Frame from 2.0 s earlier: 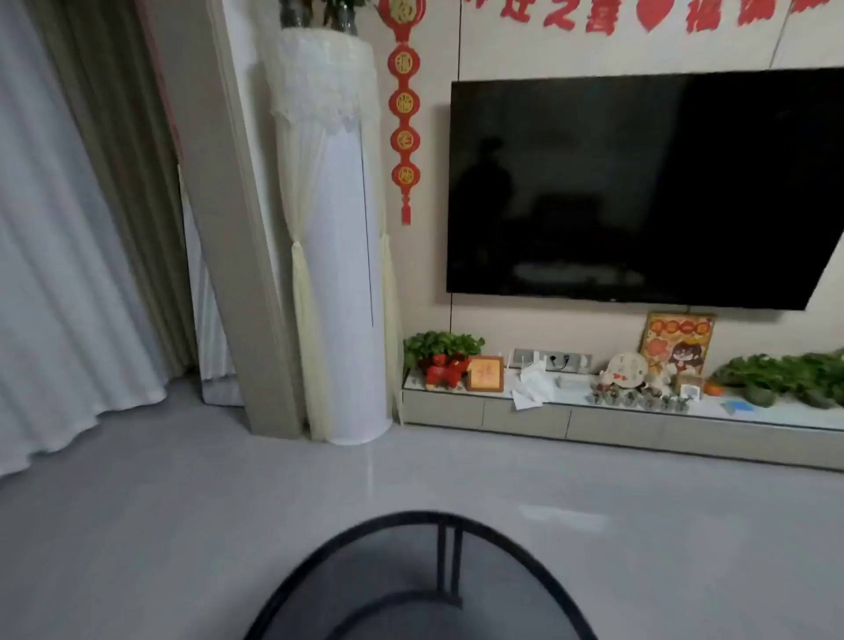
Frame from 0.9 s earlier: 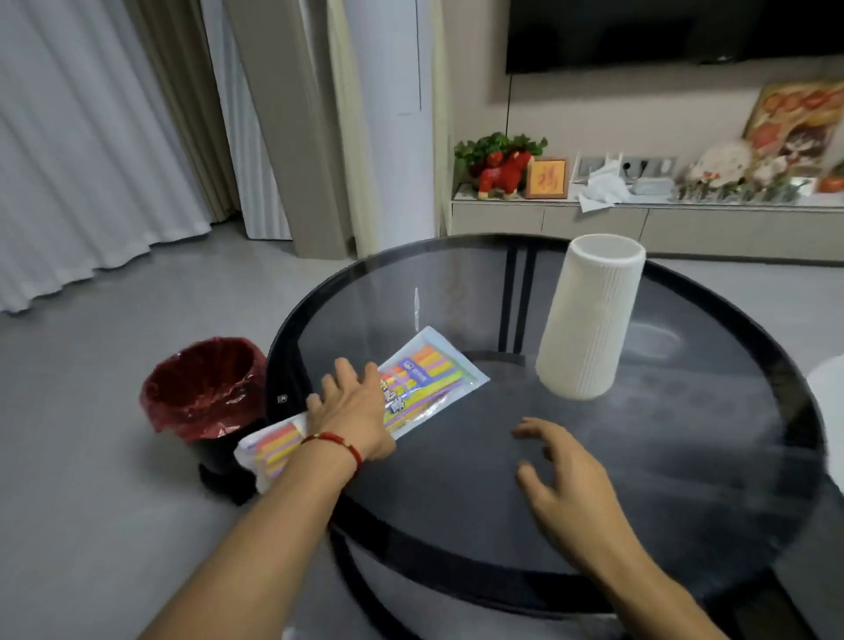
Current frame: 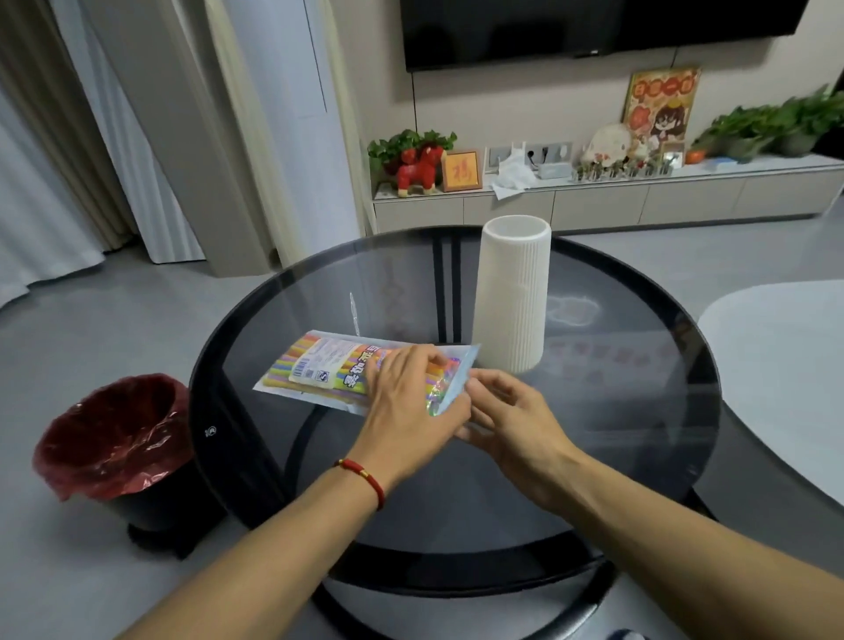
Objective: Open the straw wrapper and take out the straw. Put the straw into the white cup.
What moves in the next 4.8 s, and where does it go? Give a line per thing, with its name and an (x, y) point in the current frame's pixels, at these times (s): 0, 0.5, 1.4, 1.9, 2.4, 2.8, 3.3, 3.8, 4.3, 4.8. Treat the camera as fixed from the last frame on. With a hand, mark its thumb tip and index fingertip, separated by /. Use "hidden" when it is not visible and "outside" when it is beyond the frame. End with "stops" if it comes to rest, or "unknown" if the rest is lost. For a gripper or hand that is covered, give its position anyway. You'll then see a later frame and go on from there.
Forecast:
clear plastic straw packet: (365, 375) (348, 379) (360, 385) (354, 395) (335, 405) (324, 411) (306, 423) (295, 426) (292, 438) (295, 445)
bunch of purple, yellow, red and teal straws: hidden hidden hidden hidden hidden (368, 406) (416, 388) (462, 379) (444, 374) (515, 363)
left hand: (457, 390)/(444, 361) (439, 398)/(425, 382) (419, 393)/(412, 397) (435, 452)/(447, 361) (429, 447)/(428, 348) (406, 434)/(408, 353) (418, 458)/(414, 366) (436, 398)/(428, 389) (437, 393)/(425, 382) (459, 409)/(445, 395)
right hand: (467, 377)/(453, 379) (437, 382)/(423, 385) (438, 414)/(455, 393) (464, 378)/(460, 368) (426, 416)/(413, 408) (464, 385)/(468, 382) (499, 373)/(510, 366) (552, 318)/(551, 324) (495, 337)/(465, 363) (471, 355)/(471, 382)

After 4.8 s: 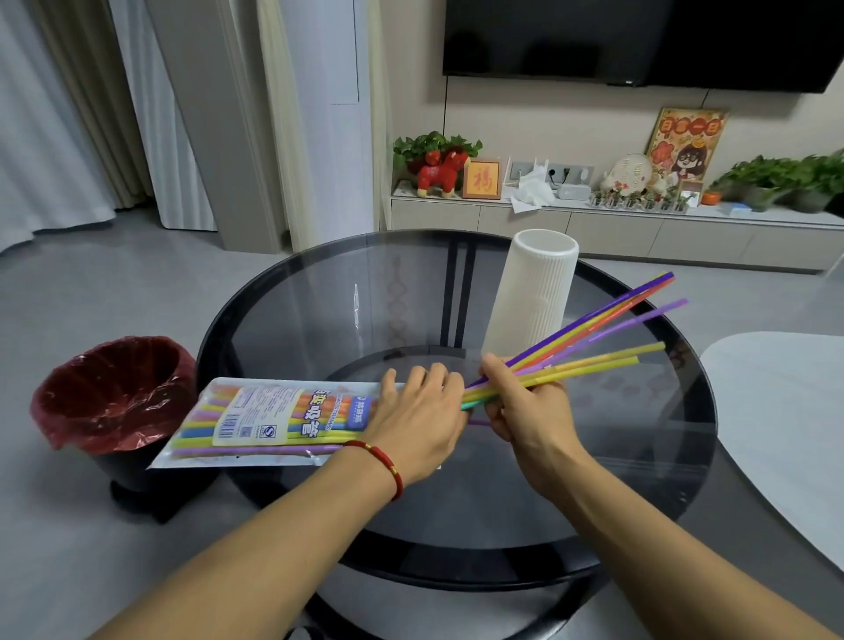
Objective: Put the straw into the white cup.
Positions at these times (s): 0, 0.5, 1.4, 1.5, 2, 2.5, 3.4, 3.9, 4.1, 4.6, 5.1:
clear plastic straw packet: (301, 424) (283, 431) (283, 428) (283, 428) (283, 428) (283, 428) (283, 428) (283, 428) (283, 428) (283, 429) (313, 421)
bunch of purple, yellow, red and teal straws: (527, 372) (676, 204) (564, 263) (560, 276) (523, 317) (538, 351) (700, 304) (673, 167) (575, 232) (548, 261) (548, 261)
left hand: (466, 410)/(453, 394) (480, 436)/(463, 375) (571, 381)/(557, 359) (560, 394)/(538, 346) (550, 397)/(546, 392) (562, 401)/(558, 404) (494, 370)/(491, 325) (463, 360)/(472, 325) (458, 364)/(466, 332) (416, 498)/(429, 375) (424, 475)/(438, 372)
right hand: (486, 359)/(481, 385) (597, 254)/(595, 284) (517, 313)/(534, 329) (512, 331)/(521, 342) (503, 320)/(518, 331) (524, 325)/(533, 330) (686, 277)/(657, 289) (650, 161)/(622, 187) (563, 207)/(559, 222) (608, 288)/(598, 290) (488, 409)/(492, 410)

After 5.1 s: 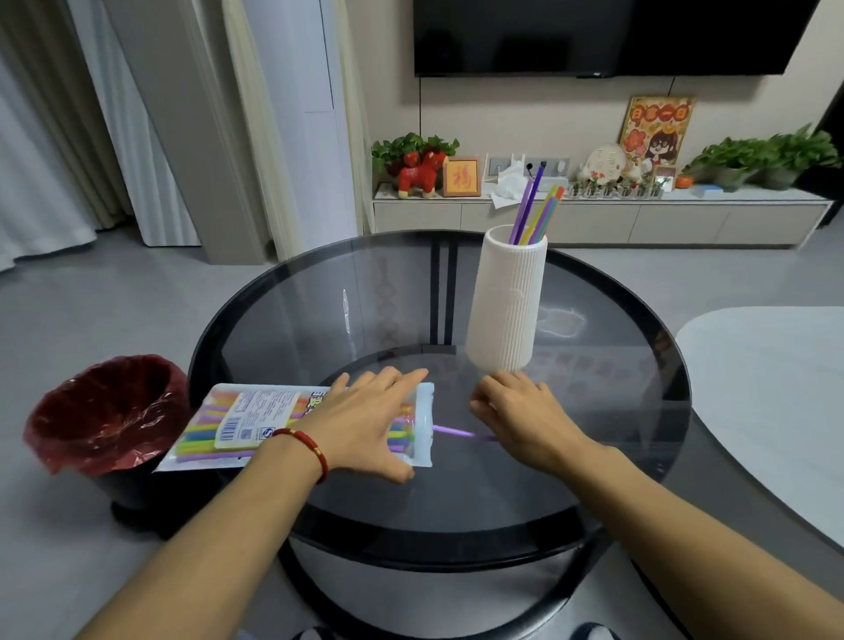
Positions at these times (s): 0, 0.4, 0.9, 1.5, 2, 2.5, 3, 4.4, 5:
clear plastic straw packet: (306, 425) (318, 419) (322, 335) (311, 418) (293, 422) (296, 427) (275, 435) (274, 434) (321, 417)
bunch of orange, red and lilac straws: hidden hidden (357, 366) (357, 420) (435, 395) (444, 384) (539, 342) (638, 304) (635, 133)
left hand: (415, 467)/(423, 368) (419, 470)/(431, 388) (393, 453)/(451, 363) (471, 444)/(447, 367) (457, 428)/(436, 391) (439, 394)/(431, 391) (441, 414)/(433, 408) (444, 405)/(435, 392) (466, 356)/(462, 352)
right hand: (474, 400)/(477, 401) (462, 415)/(464, 413) (460, 413)/(433, 428) (445, 404)/(444, 405) (524, 349)/(522, 354) (490, 344)/(460, 361) (496, 339)/(488, 358) (569, 311)/(552, 331) (557, 186)/(546, 205)

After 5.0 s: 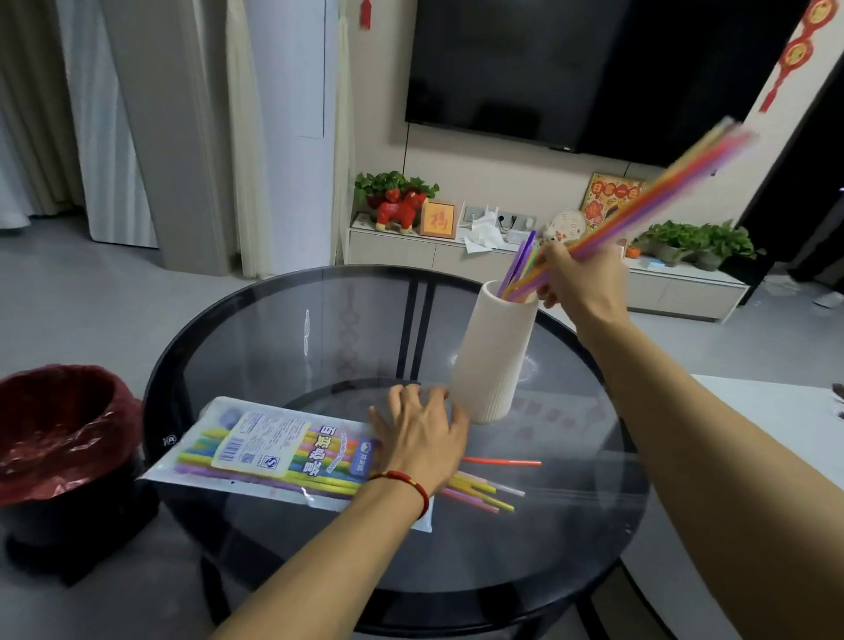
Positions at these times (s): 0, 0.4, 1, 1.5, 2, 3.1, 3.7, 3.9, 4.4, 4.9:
clear plastic straw packet: (301, 457) (303, 456) (307, 458) (311, 461) (265, 451) (271, 466) stops
bunch of orange, red and lilac straws: (624, 216) (515, 288) (517, 308) (517, 308) (517, 308) (517, 308) hidden hidden hidden hidden
bunch of pink, orange and yellow straws: hidden hidden hidden (374, 467) (431, 454) (540, 403) (518, 376) (511, 364) (518, 368) (517, 380)
left hand: (455, 403)/(448, 397) (440, 401)/(430, 387) (426, 544)/(429, 434) (448, 510)/(439, 425) (410, 475)/(421, 448) (449, 462)/(432, 456) (522, 410)/(501, 356) (552, 357)/(543, 364) (545, 360)/(540, 344) (508, 420)/(519, 443)
right hand: (555, 252)/(544, 268) (509, 254)/(519, 268) (484, 421)/(483, 415) (437, 482)/(452, 464) (479, 467)/(496, 464) (486, 409)/(479, 428) (499, 402)/(507, 429) (481, 411)/(479, 406) (498, 341)/(506, 314) (505, 315)/(495, 360)

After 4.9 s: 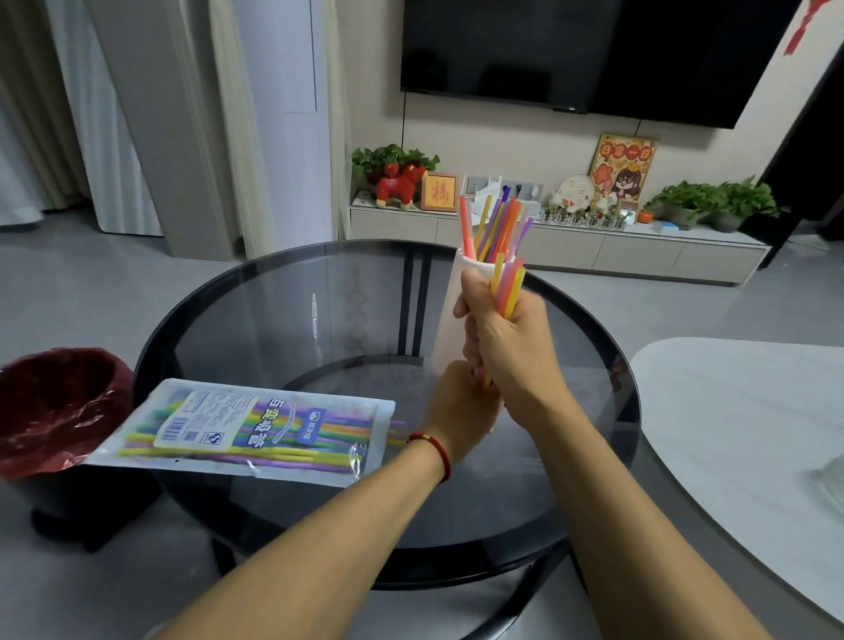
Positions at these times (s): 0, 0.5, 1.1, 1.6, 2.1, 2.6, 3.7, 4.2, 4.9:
clear plastic straw packet: (251, 430) (251, 430) (238, 431) (243, 431) (244, 429) (244, 433) (251, 432) (241, 434) (230, 461)
bunch of pink, orange and yellow straws: (493, 343) (560, 351) (616, 184) (518, 215) (487, 265) (487, 265) (487, 265) hidden hidden
bunch of yellow, lilac and blue straws: hidden hidden hidden hidden hidden hidden (321, 429) (411, 407) (488, 369)
left hand: (485, 383)/(493, 404) (433, 401)/(444, 373) (395, 384)/(395, 382) (400, 389)/(396, 378) (416, 417)/(393, 376) (359, 478)/(377, 380) (428, 451)/(410, 371) (401, 423)/(389, 411) (421, 418)/(406, 426)
right hand: (467, 273)/(458, 319) (567, 296)/(544, 335) (631, 127)/(580, 178) (478, 182)/(498, 213) (502, 189)/(490, 199) (453, 388)/(458, 408) (406, 410)/(404, 412) (499, 370)/(493, 376) (455, 354)/(442, 387)

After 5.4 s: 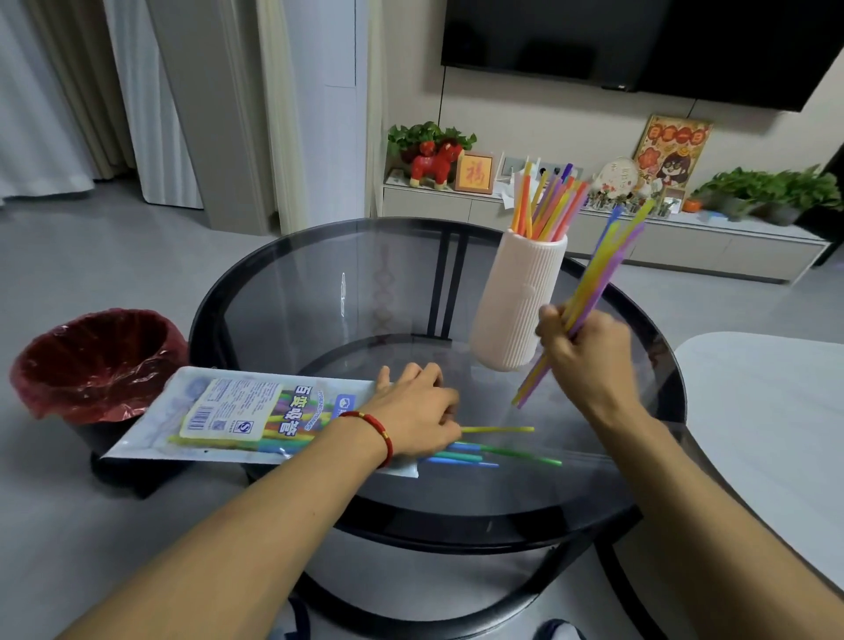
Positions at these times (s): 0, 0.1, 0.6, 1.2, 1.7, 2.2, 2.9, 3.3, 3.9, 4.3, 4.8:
clear plastic straw packet: (274, 418) (273, 419) (308, 410) (308, 413) (308, 413) (308, 413) (310, 410) (303, 407) (292, 390) (292, 387) (284, 398)
bunch of yellow, lilac and blue straws: (583, 303) (567, 319) (552, 320) (737, 200) (605, 129) (539, 241) (539, 241) (539, 241) (539, 241) hidden hidden
bunch of blue, green and pink straws: hidden hidden hidden hidden hidden hidden (397, 443) (407, 421) (468, 412) (538, 341) (607, 290)
left hand: (448, 422)/(442, 423) (446, 426)/(443, 420) (480, 399)/(478, 375) (469, 362)/(471, 334) (463, 372)/(466, 338) (464, 374)/(465, 337) (444, 482)/(446, 383) (445, 463)/(456, 388) (460, 429)/(456, 398) (500, 362)/(492, 359) (559, 346)/(560, 315)
right hand: (551, 304)/(548, 339) (540, 319)/(539, 353) (521, 336)/(514, 373) (642, 182)/(605, 209) (554, 174)/(554, 205) (544, 146)/(559, 113) (468, 427)/(475, 378) (449, 442)/(473, 422) (512, 422)/(534, 417) (618, 364)/(621, 391) (559, 288)/(524, 313)

